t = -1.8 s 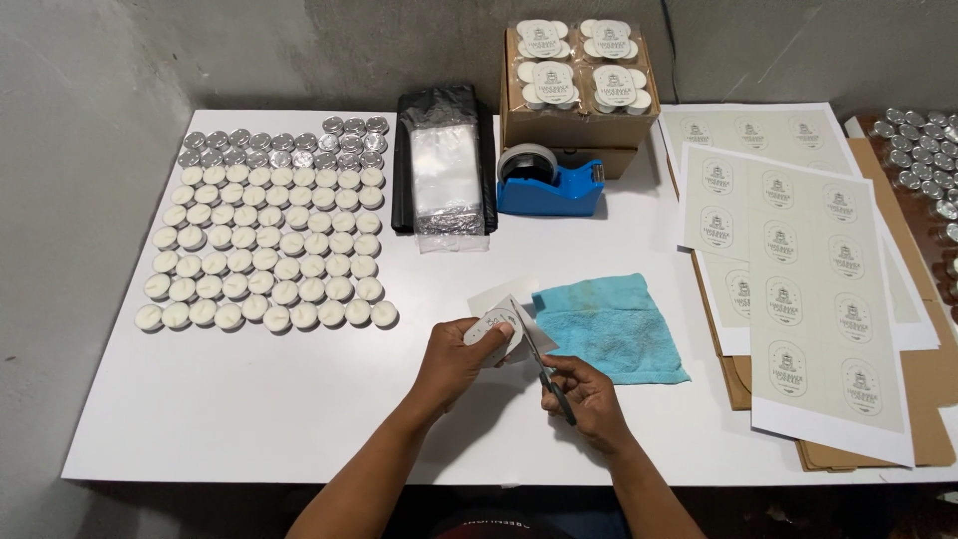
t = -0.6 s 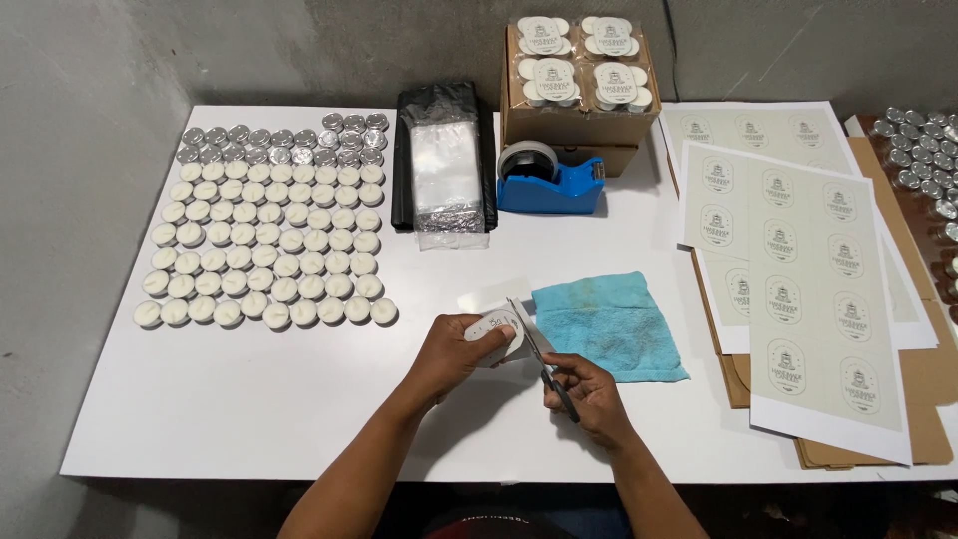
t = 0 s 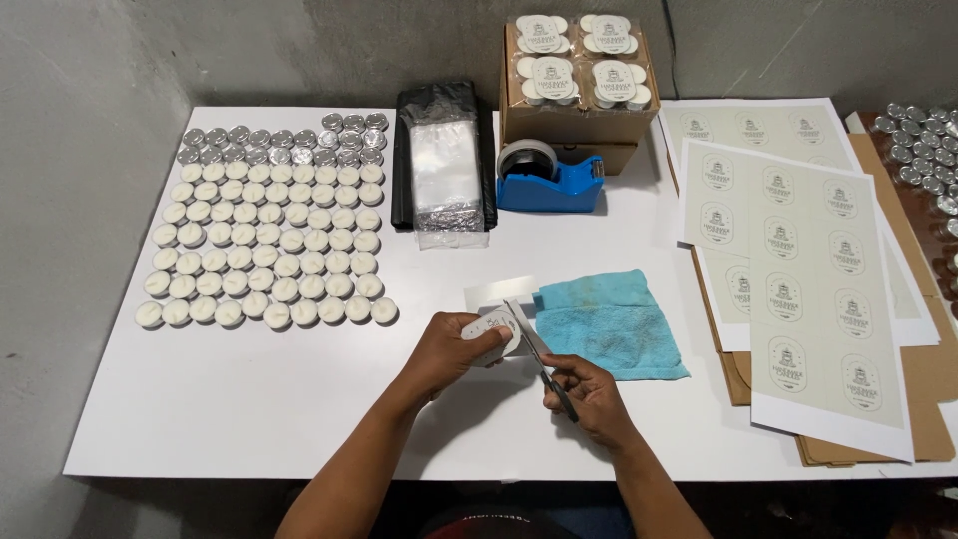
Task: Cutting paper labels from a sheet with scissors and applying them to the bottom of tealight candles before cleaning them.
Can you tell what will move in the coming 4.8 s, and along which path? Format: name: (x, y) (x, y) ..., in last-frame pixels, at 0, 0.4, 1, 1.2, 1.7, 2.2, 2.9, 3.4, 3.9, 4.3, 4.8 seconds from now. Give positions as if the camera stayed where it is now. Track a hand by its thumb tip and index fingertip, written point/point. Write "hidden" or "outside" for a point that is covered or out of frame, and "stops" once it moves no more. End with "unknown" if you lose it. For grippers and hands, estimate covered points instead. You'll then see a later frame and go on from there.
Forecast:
left hand: (510, 331)/(499, 350) (513, 336)/(506, 353) (509, 338)/(503, 351) (507, 337)/(496, 354) (500, 330)/(501, 327) (505, 333)/(500, 334) (502, 333)/(498, 334) (498, 339)/(493, 332) (501, 340)/(494, 332) (501, 342)/(494, 332) (493, 340)/(490, 321)

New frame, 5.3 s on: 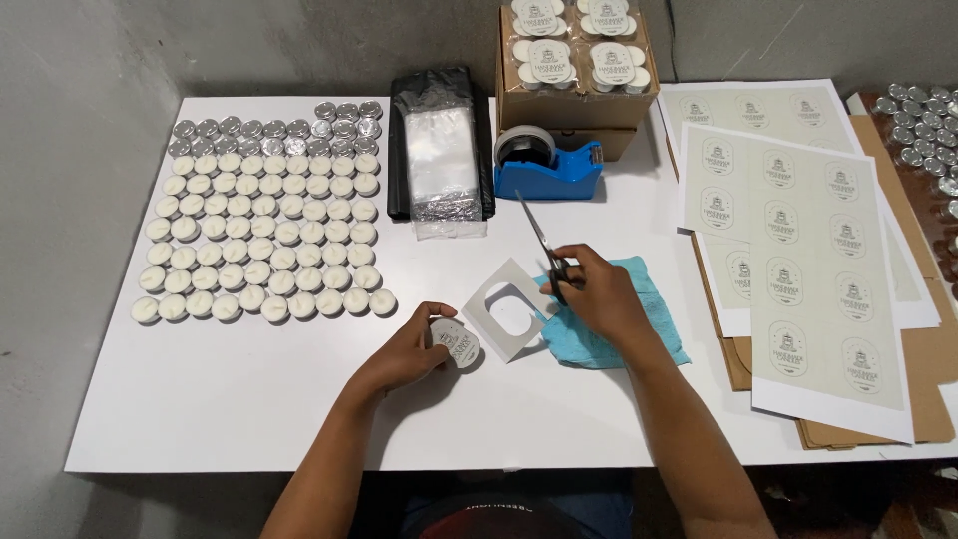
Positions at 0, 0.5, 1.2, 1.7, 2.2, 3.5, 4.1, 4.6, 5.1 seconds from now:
black-handled scissors: (549, 256) (536, 263) (811, 289) (798, 346) (756, 378) (771, 291) (760, 297) stops
oval printed paper label: (454, 343) (461, 343) (464, 339) (469, 328) (471, 324) (487, 299) (514, 285) (620, 210) (625, 193)
paper label border offcut: (507, 308) (502, 297) (758, 307) (757, 358) (727, 396) (736, 362) stops
left hand: (438, 358)/(451, 321) (449, 352)/(443, 313) (451, 338)/(451, 319) (455, 328)/(454, 310) (457, 323)/(457, 304) (473, 298)/(474, 276) (504, 287)/(491, 262) (540, 313)/(534, 283) (584, 350)/(581, 318)
right hand: (557, 288)/(555, 257) (535, 289)/(538, 259) (785, 315)/(803, 296) (782, 372)/(798, 355) (753, 408)/(762, 387) (779, 315)/(791, 309) (662, 283)/(655, 276) (630, 225)/(633, 220) (630, 194)/(644, 187)

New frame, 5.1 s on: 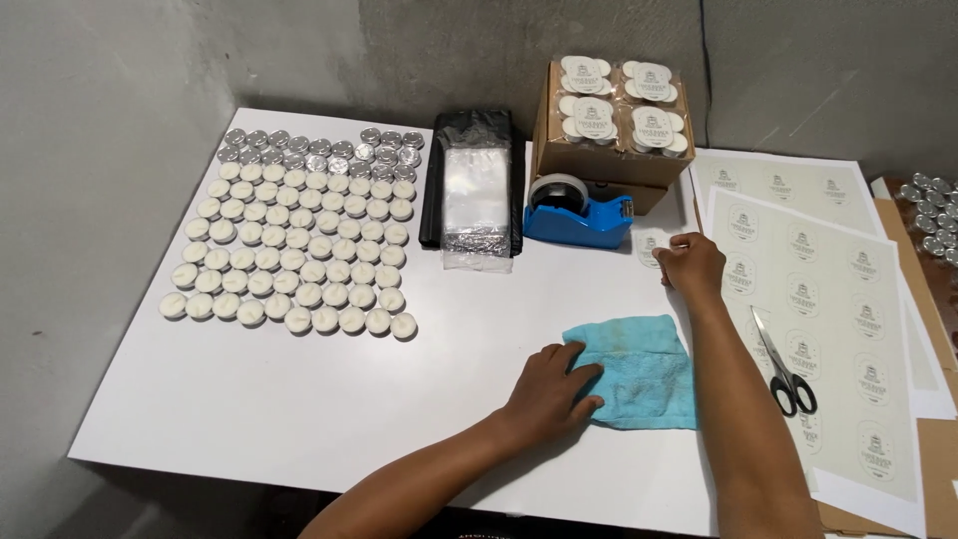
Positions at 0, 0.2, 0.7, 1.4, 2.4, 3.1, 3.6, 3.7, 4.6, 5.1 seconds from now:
light blue cloth: (633, 373) (635, 374) (636, 383) (648, 386) (650, 384) (649, 391) (607, 317) (598, 324) (544, 318) (545, 316)
white tealight candle: (403, 325) (403, 325) (403, 325) (403, 325) hidden (456, 321) (490, 312) (492, 310) (496, 322) (499, 322)
left hand: (599, 401)/(599, 368) (580, 412)/(585, 377) (443, 395)/(443, 379) (408, 350)/(409, 337) (394, 335)/(413, 321) (459, 332)/(459, 308) (491, 319)/(488, 294) (493, 318)/(491, 294) (504, 334)/(503, 311) (504, 337)/(498, 299)
right hand: (656, 250)/(670, 245) (656, 257)/(667, 247) (590, 392)/(600, 354) (607, 384)/(615, 353) (611, 381)/(618, 341) (643, 363)/(648, 339) (611, 332)/(625, 331) (588, 342)/(596, 333) (514, 340)/(498, 317) (515, 338)/(502, 315)

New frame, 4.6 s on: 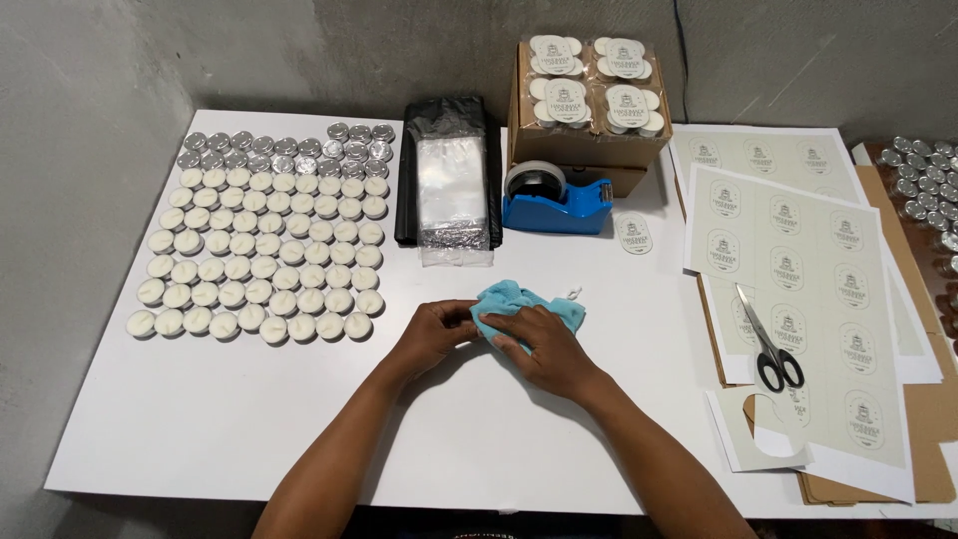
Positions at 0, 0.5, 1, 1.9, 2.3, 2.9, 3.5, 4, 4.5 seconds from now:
light blue cloth: (524, 311) (525, 309) (528, 311) (525, 309) (522, 309) (520, 311) (534, 321) (644, 343) (649, 340)
white tealight candle: (477, 317) (481, 317) (489, 321) (479, 319) (475, 315) (490, 321) (492, 311) (566, 262) (585, 253)
left hand: (486, 330)/(485, 305) (486, 333)/(478, 293) (489, 333)/(479, 293) (485, 317)/(483, 302) (475, 311)/(482, 302) (488, 335)/(487, 308) (499, 325)/(492, 300) (574, 271)/(562, 239) (591, 267)/(582, 235)
right hand: (495, 336)/(478, 314) (496, 334)/(482, 311) (507, 323)/(496, 306) (494, 343)/(481, 319) (497, 345)/(484, 320) (510, 328)/(498, 303) (516, 349)/(503, 322) (626, 358)/(620, 329) (639, 354)/(631, 326)

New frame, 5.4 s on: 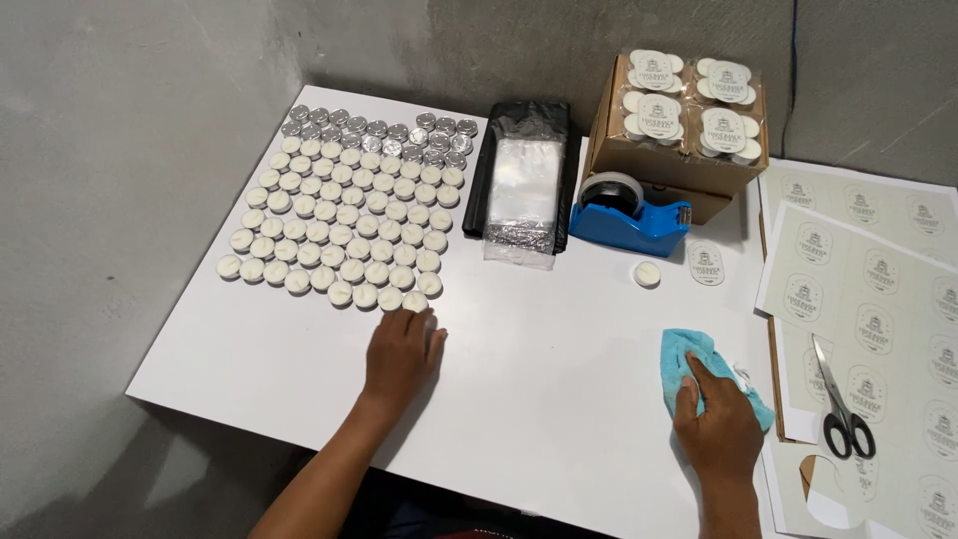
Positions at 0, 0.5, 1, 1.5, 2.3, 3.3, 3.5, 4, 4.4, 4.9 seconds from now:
light blue cloth: (705, 377) (707, 368) (708, 373) (699, 364) (635, 326) (594, 323) stops
white tealight candle: (415, 302) (416, 302) (423, 301) (452, 306) (549, 303) (556, 334) (560, 326) (558, 318) (550, 324) (562, 329)
left hand: (440, 329)/(428, 314) (420, 312)/(407, 290) (430, 313)/(412, 291) (459, 318)/(446, 293) (554, 317)/(549, 293) (556, 345)/(557, 323) (556, 332)/(557, 301) (560, 325)/(556, 306) (557, 319)/(560, 307) (557, 333)/(560, 312)
right hand: (692, 385)/(690, 356) (691, 383)/(688, 354) (691, 374)/(692, 347) (676, 376)/(677, 347) (605, 339)/(600, 322) (575, 338)/(566, 312) (574, 340)/(570, 322) (566, 352)/(566, 320) (562, 354)/(557, 326) (583, 342)/(573, 313)

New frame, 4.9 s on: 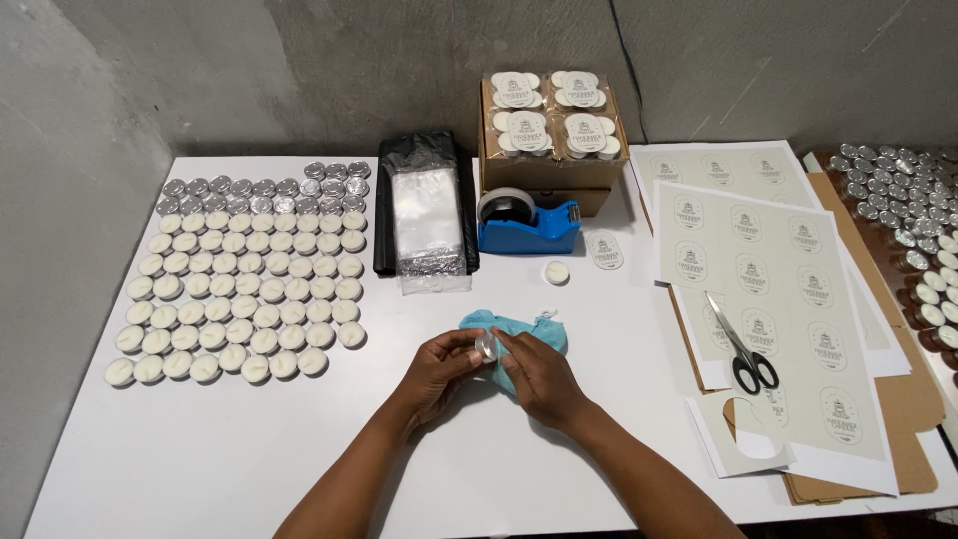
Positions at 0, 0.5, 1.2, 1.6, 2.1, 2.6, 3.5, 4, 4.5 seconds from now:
light blue cloth: (515, 338) (534, 358) (599, 343) (600, 342) (599, 339) (595, 334) (587, 336) (574, 340) (550, 340)
white tealight candle: (486, 347) (492, 321) (533, 270) stops
white tealight candle: (311, 361) (311, 361) (311, 361) (311, 361) (311, 361) (304, 362) (376, 360) (456, 346) (481, 344)
left hand: (482, 353)/(482, 332) (497, 333)/(488, 309) (541, 281)/(525, 250) (521, 302)/(508, 272) (425, 360)/(413, 350) (329, 367)/(298, 353) (382, 370)/(366, 351) (459, 359)/(452, 336) (483, 358)/(480, 338)
right hand: (506, 356)/(492, 330) (526, 381)/(513, 354) (597, 351)/(593, 328) (597, 351)/(591, 327) (598, 348)/(592, 327) (595, 345)/(593, 322) (574, 351)/(569, 327) (528, 366)/(525, 342) (516, 359)/(503, 332)

